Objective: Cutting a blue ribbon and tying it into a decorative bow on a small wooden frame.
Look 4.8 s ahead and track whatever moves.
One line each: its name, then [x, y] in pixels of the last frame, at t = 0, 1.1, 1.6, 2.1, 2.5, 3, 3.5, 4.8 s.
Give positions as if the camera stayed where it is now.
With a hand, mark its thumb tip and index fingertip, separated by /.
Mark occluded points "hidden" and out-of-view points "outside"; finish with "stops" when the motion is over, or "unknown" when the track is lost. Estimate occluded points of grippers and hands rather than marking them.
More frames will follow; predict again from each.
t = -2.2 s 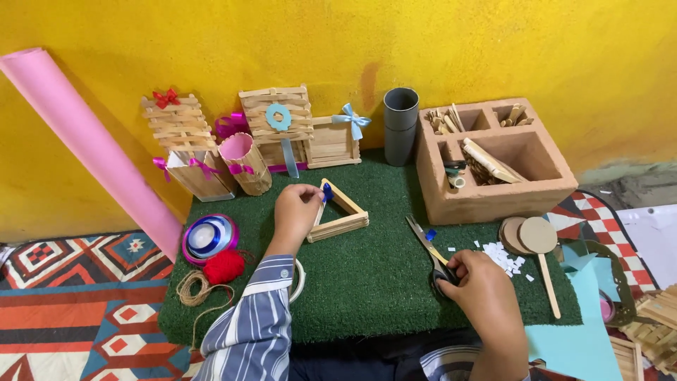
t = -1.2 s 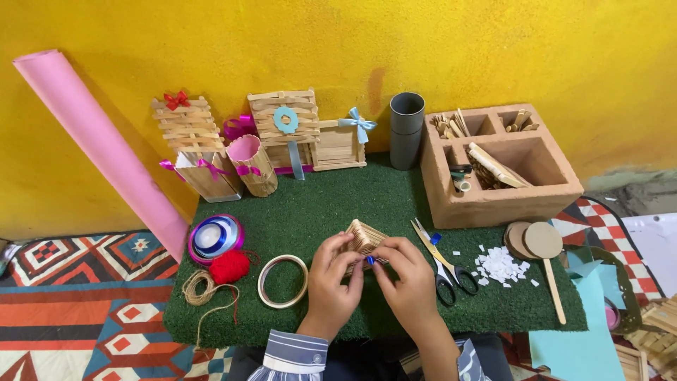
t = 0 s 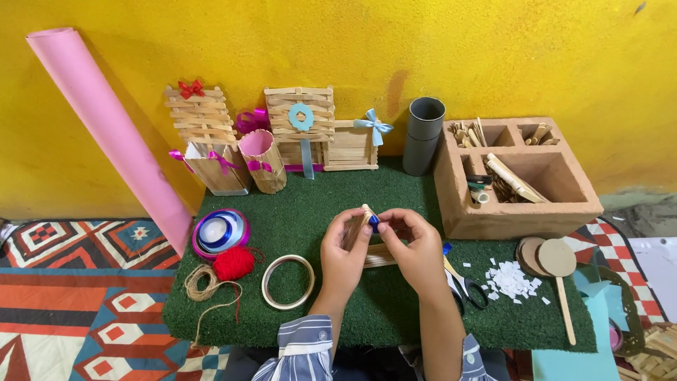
triangular wooden stick frame: [369, 239] [365, 222] stops
dark blue ribbon bow: [374, 222] [391, 242] [366, 277] stops
black-handled scissors: [455, 275] [455, 275] [455, 275] [455, 275] [436, 268] [441, 275] [377, 318] [378, 344]
white tape roll: [288, 282] [288, 282] [284, 280] [296, 295] [293, 303] [302, 315] [320, 328] [340, 352]
left hand: [369, 228]/[364, 212] [368, 258]/[369, 250] [307, 299]/[311, 277] [317, 319]/[324, 296] [305, 317]/[304, 294] [307, 316]/[307, 294] [325, 328]/[326, 307] [348, 355]/[352, 336]
right hand: [381, 227]/[381, 219] [401, 249]/[397, 247] [346, 295]/[354, 288] [329, 306]/[326, 303] [457, 297]/[462, 277] [470, 308]/[464, 285] outside/[389, 320] outside/[393, 352]

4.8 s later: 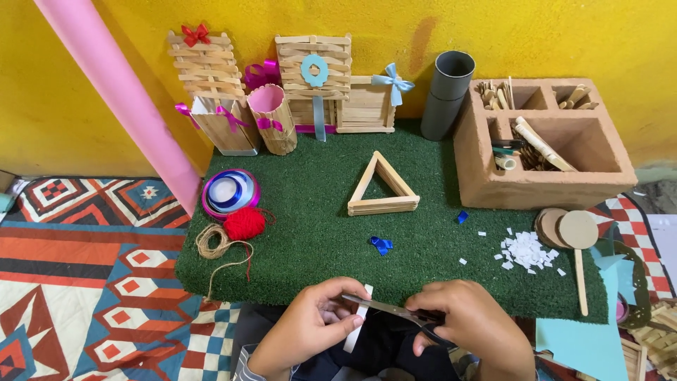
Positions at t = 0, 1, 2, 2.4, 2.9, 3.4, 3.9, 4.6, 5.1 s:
dark blue ribbon bow: [381, 246] [381, 246] [381, 246] [381, 246] [381, 246] [381, 246] [381, 246] [374, 258] [375, 264]
black-handled scissors: [400, 312] [457, 249] stops
white tape roll: [359, 317] [345, 308] [336, 300] [340, 300] [343, 303] [371, 315] [352, 292] [299, 245] [299, 245]
left hand: [364, 319]/[368, 302] [340, 308]/[343, 283] [329, 299]/[332, 273] [335, 302]/[337, 277] [337, 304]/[342, 279] [370, 315]/[375, 286] [351, 302]/[323, 237] [372, 273]/[369, 256] [373, 267]/[372, 267]
right hand: [410, 347]/[406, 318] [425, 277]/[455, 274] [525, 243]/[529, 242] [495, 234]/[497, 235] [490, 241]/[482, 241] [393, 284]/[395, 274] [400, 261]/[396, 258] [381, 267]/[392, 238] [387, 272]/[387, 277]

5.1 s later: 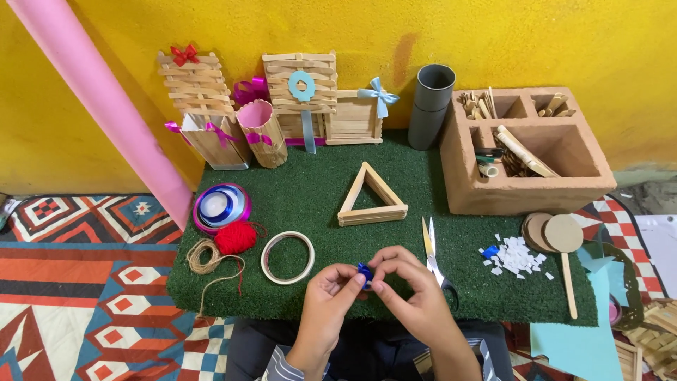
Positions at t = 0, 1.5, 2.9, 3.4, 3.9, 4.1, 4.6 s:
left hand: [362, 277]/[361, 277] [366, 280]/[367, 281] [371, 279]/[376, 284] [368, 282]/[368, 278] [373, 285]/[374, 284] stops
right hand: [373, 282]/[374, 287] [381, 279]/[377, 271] [379, 277]/[381, 284] [383, 283]/[382, 283] stops

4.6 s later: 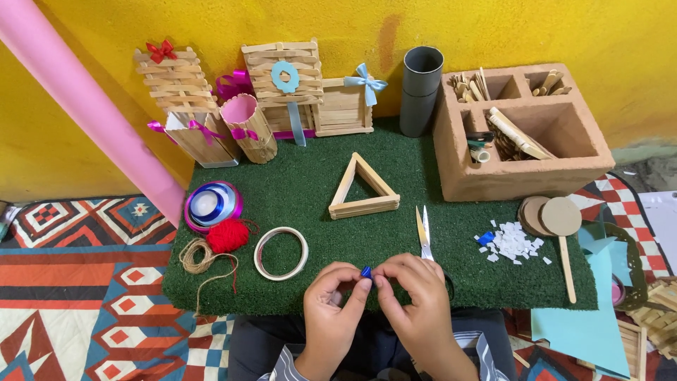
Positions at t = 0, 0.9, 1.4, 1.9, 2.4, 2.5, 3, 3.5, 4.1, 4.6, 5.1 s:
dark blue ribbon bow: [366, 272] [360, 263] [371, 266] [389, 265] [420, 268] [426, 257] [375, 173] [357, 178] [358, 176] [360, 172] [364, 174]
left hand: [367, 280]/[367, 282] [351, 261]/[351, 260] [367, 263]/[367, 259] [392, 273]/[391, 267] [402, 268]/[406, 269] [384, 247]/[383, 240] [353, 209]/[342, 188] [346, 200]/[342, 181] [349, 201]/[349, 174] [350, 203]/[355, 177] [352, 202]/[355, 176]
right hand: [376, 278]/[375, 281] [499, 230]/[499, 236] [508, 232]/[510, 236] [465, 247]/[452, 234] [419, 275]/[417, 260] [426, 262]/[427, 244] [386, 177]/[383, 151] [370, 176]/[365, 158] [369, 178]/[364, 162] [366, 176]/[372, 146] [371, 182]/[374, 174]

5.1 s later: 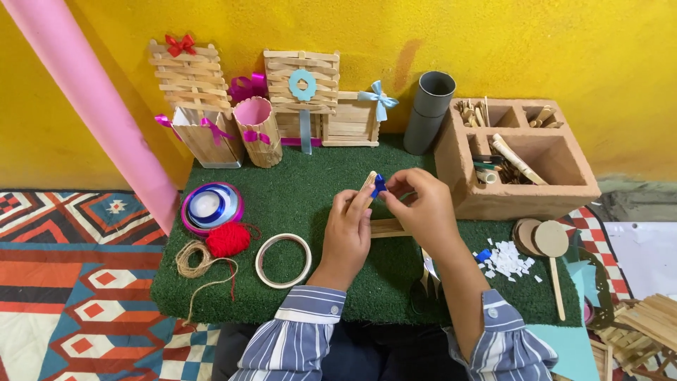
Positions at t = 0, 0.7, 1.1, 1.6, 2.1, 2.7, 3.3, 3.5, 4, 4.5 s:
triangular wooden stick frame: [380, 210] [380, 216] [381, 201] [382, 198] [363, 188] [359, 148] [354, 146] [352, 147] [348, 147] [347, 147]
dark blue ribbon bow: [379, 185] [375, 191] [391, 182] [388, 173] [348, 160] [365, 135] [357, 137] [354, 138] stops
left hand: [365, 211]/[370, 186] [365, 214]/[342, 181] [355, 205]/[352, 189] [362, 204]/[353, 190] [330, 195]/[331, 186] [313, 195]/[311, 184] stops
right hand: [385, 193]/[389, 186] [380, 197]/[381, 173] [392, 189]/[393, 161] [387, 177]/[387, 156] [381, 198]/[384, 165] [373, 161]/[380, 136] [373, 168]/[379, 146] [373, 168]/[379, 145] [353, 141]/[358, 110] [351, 142]/[353, 115]

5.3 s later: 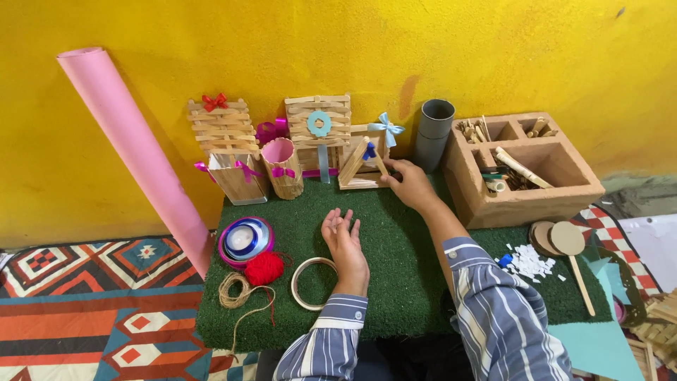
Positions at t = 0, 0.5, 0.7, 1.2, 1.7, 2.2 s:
right hand: [384, 176]/[386, 160] [381, 176]/[381, 165] [380, 176]/[384, 168] [382, 178]/[386, 163] [385, 181]/[390, 165] [385, 191]/[393, 173]

